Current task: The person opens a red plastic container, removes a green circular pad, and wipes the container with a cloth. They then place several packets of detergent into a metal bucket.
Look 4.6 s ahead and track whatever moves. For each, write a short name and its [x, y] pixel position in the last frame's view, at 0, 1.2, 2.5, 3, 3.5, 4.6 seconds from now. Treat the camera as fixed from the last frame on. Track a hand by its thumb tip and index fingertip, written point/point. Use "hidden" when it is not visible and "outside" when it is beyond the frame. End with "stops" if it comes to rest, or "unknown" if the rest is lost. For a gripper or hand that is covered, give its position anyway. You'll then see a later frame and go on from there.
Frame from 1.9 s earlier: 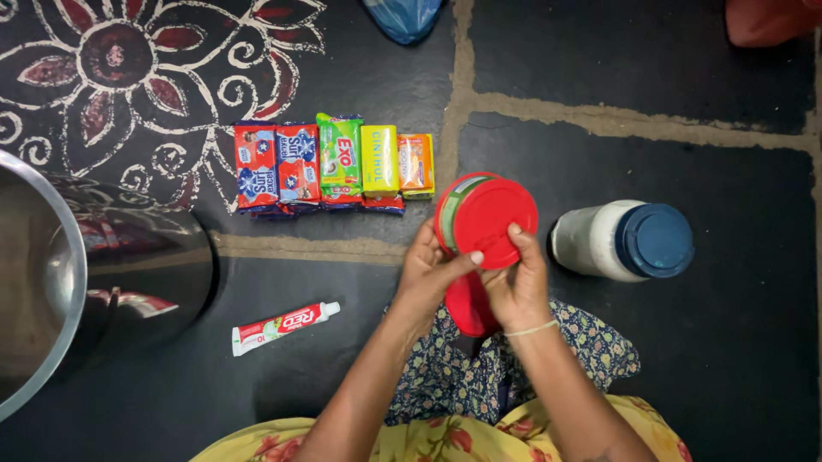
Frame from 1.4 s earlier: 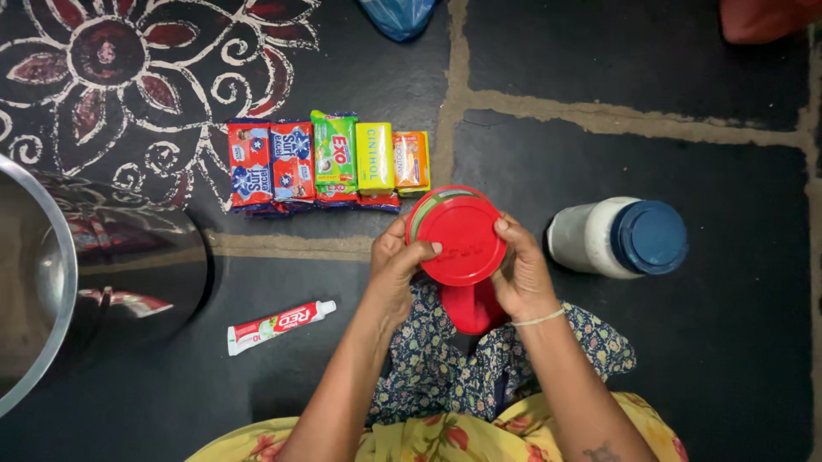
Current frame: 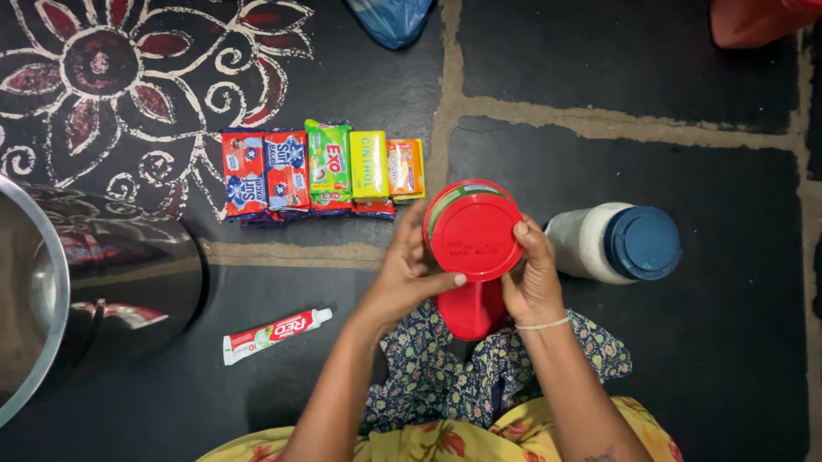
round red Exo tub with green label: [473, 230] [477, 231] [449, 246] [453, 245] [444, 244] [439, 234]
left hand: [462, 283]/[429, 200] [399, 229]/[404, 222] [394, 221]/[426, 219] [400, 219]/[431, 221] [438, 239]/[427, 216] [401, 226]/[417, 216]
right hand: [522, 226]/[505, 212] [525, 225]/[510, 210] [517, 223]/[475, 226] [517, 222]/[482, 223] [477, 253]/[471, 223] [422, 297]/[429, 252]

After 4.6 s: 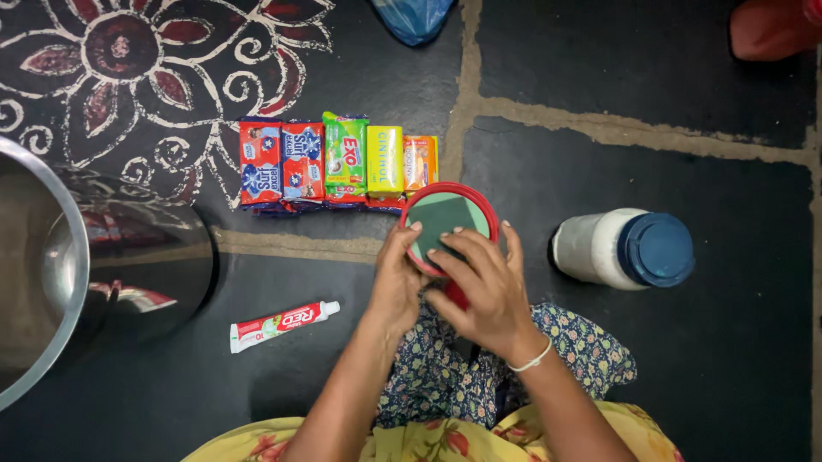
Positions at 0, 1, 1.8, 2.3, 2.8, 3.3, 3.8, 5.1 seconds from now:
round red Exo tub with green label: [448, 231] [454, 263] [475, 257] [484, 259] [468, 259] [469, 264] [470, 266] [473, 252]
left hand: [410, 223]/[424, 213] [419, 231]/[446, 238] [476, 295]/[454, 217] [476, 283]/[461, 239] [459, 268]/[450, 242] [460, 273]/[457, 243] [460, 278]/[457, 245] [458, 269]/[455, 239]
right hand: [430, 295]/[439, 249] [468, 289]/[475, 252] [485, 281]/[496, 243] [495, 283]/[505, 237] [487, 274]/[487, 237] [474, 278]/[482, 242] [470, 282]/[477, 247] [474, 271]/[479, 220]

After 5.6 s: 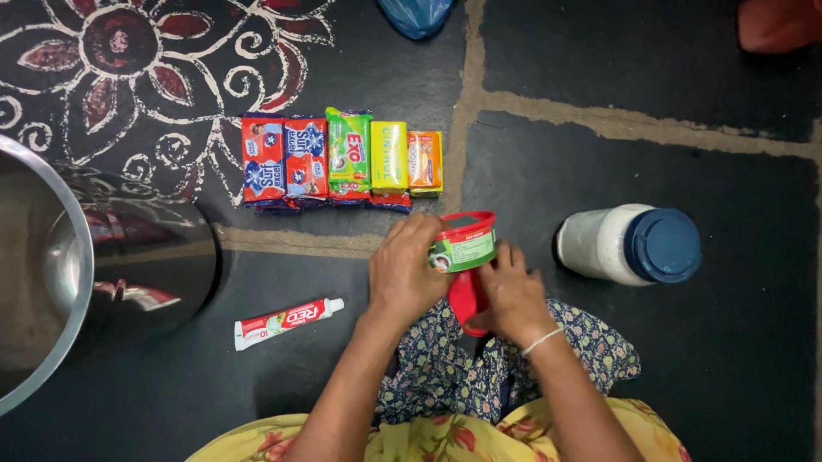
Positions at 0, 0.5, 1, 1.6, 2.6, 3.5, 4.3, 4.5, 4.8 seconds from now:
round red Exo tub with green label: [462, 243] [460, 243] [460, 243] [457, 243] [451, 231] [478, 244] stops
red Exo tub lid: [471, 298] [472, 303] [572, 197] [537, 209] [546, 213] [525, 221] [493, 242] stops
left hand: [450, 256]/[442, 228] [450, 259]/[439, 233] [447, 259]/[437, 232] [450, 259]/[436, 232] [441, 258]/[444, 226] [478, 286]/[476, 228] [426, 237]/[424, 214] [437, 241]/[432, 219] [439, 244]/[435, 223]
right hand: [474, 330]/[477, 255] [476, 322]/[472, 262] [559, 228]/[567, 214] [535, 232]/[544, 226] [534, 222]/[543, 221] [523, 225]/[528, 222] [468, 271]/[468, 261] [468, 281]/[460, 271] [468, 277]/[461, 264]

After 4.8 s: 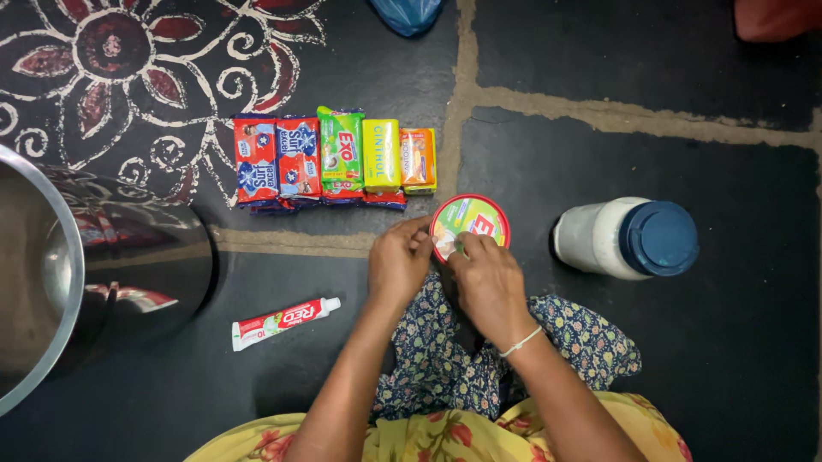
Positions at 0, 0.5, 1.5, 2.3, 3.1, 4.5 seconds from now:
round red Exo tub with green label: [470, 234] [470, 234] [473, 232] [467, 215] [481, 219] [476, 232]
red Exo tub lid: [470, 230] [469, 230] [473, 229] [466, 214] [490, 227] [476, 258]
left hand: [432, 240]/[428, 218] [431, 236]/[427, 229] [448, 250]/[427, 222] [443, 218]/[429, 206] [484, 233]/[454, 199] [479, 240]/[448, 207]
right hand: [461, 271]/[453, 259] [462, 276]/[453, 261] [497, 235]/[507, 213] [494, 217]/[500, 196] [499, 204]/[491, 194] [481, 239]/[491, 208]

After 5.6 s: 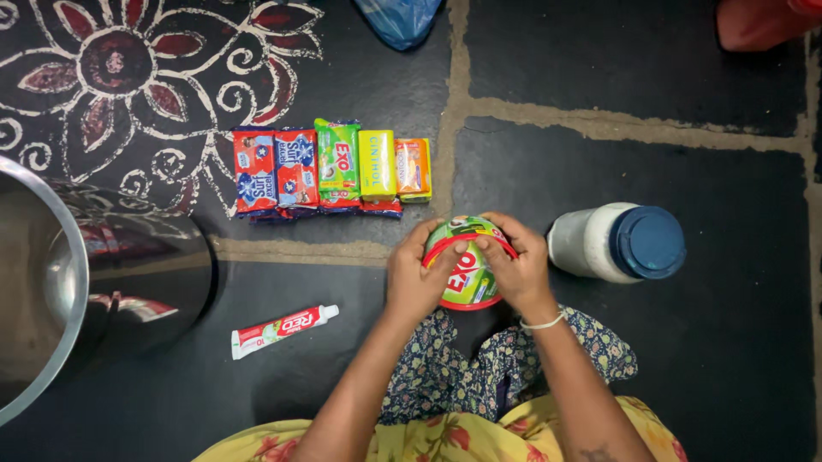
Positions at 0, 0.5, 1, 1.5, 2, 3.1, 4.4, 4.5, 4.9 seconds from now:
round red Exo tub with green label: [467, 253] [465, 253] [434, 243] [466, 243] [451, 261] [492, 263] [495, 264] [500, 266] [505, 256]
red Exo tub lid: [469, 271] [465, 253] [434, 228] [468, 219] [454, 237] [488, 241] [494, 242] [499, 245] [503, 234]
left hand: [463, 242]/[444, 222] [462, 242]/[436, 207] [415, 232]/[416, 202] [449, 244]/[424, 200] [489, 296]/[434, 233] [521, 289]/[471, 249] [495, 279]/[479, 244] [495, 281]/[481, 250] [513, 279]/[459, 217]
right hand: [478, 237]/[481, 219] [498, 217]/[478, 222] [456, 274]/[473, 205] [465, 272]/[487, 231] [450, 291]/[466, 237] [572, 226]/[512, 233] [546, 222]/[518, 229] [547, 223]/[516, 237] [598, 218]/[544, 227]

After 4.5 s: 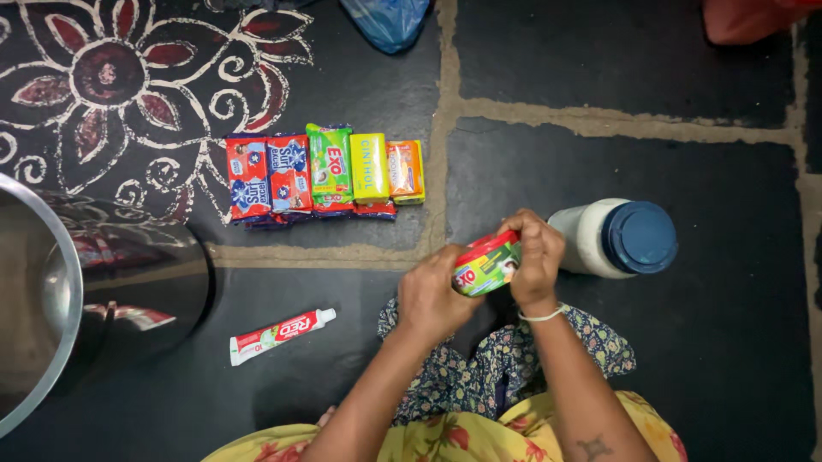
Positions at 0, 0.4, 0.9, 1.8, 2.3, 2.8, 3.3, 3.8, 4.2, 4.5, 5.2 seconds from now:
round red Exo tub with green label: [487, 267] [491, 257] [394, 222] [402, 240] [389, 237] [421, 246] [408, 241] [428, 254] [426, 252] [424, 254] [388, 232]
red Exo tub lid: [485, 246] [488, 235] [395, 218] [396, 228] [396, 234] [428, 243] [412, 238] [437, 253] [445, 231] [409, 247] [400, 231]
navy floral cloth: [489, 370] [489, 370] [489, 370] [475, 297] [492, 312] [494, 300] [500, 298] [507, 305] [498, 302] [495, 299] [497, 314]
left hand: [483, 283]/[468, 252] [499, 280]/[444, 220] [367, 221]/[362, 186] [378, 220]/[385, 206] [376, 220]/[366, 198] [409, 227]/[404, 203] [396, 223]/[392, 200] [425, 234]/[415, 212] [398, 223]/[409, 213] [428, 237]/[416, 216] [392, 230]/[373, 201]
right hand: [530, 224]/[502, 238] [581, 217]/[528, 227] [427, 278]/[440, 263] [380, 328]/[383, 266] [410, 324]/[425, 309] [440, 253]/[458, 206] [413, 295]/[412, 268] [456, 238]/[477, 202] [403, 304]/[403, 269] [414, 281]/[419, 239] [431, 279]/[424, 278]

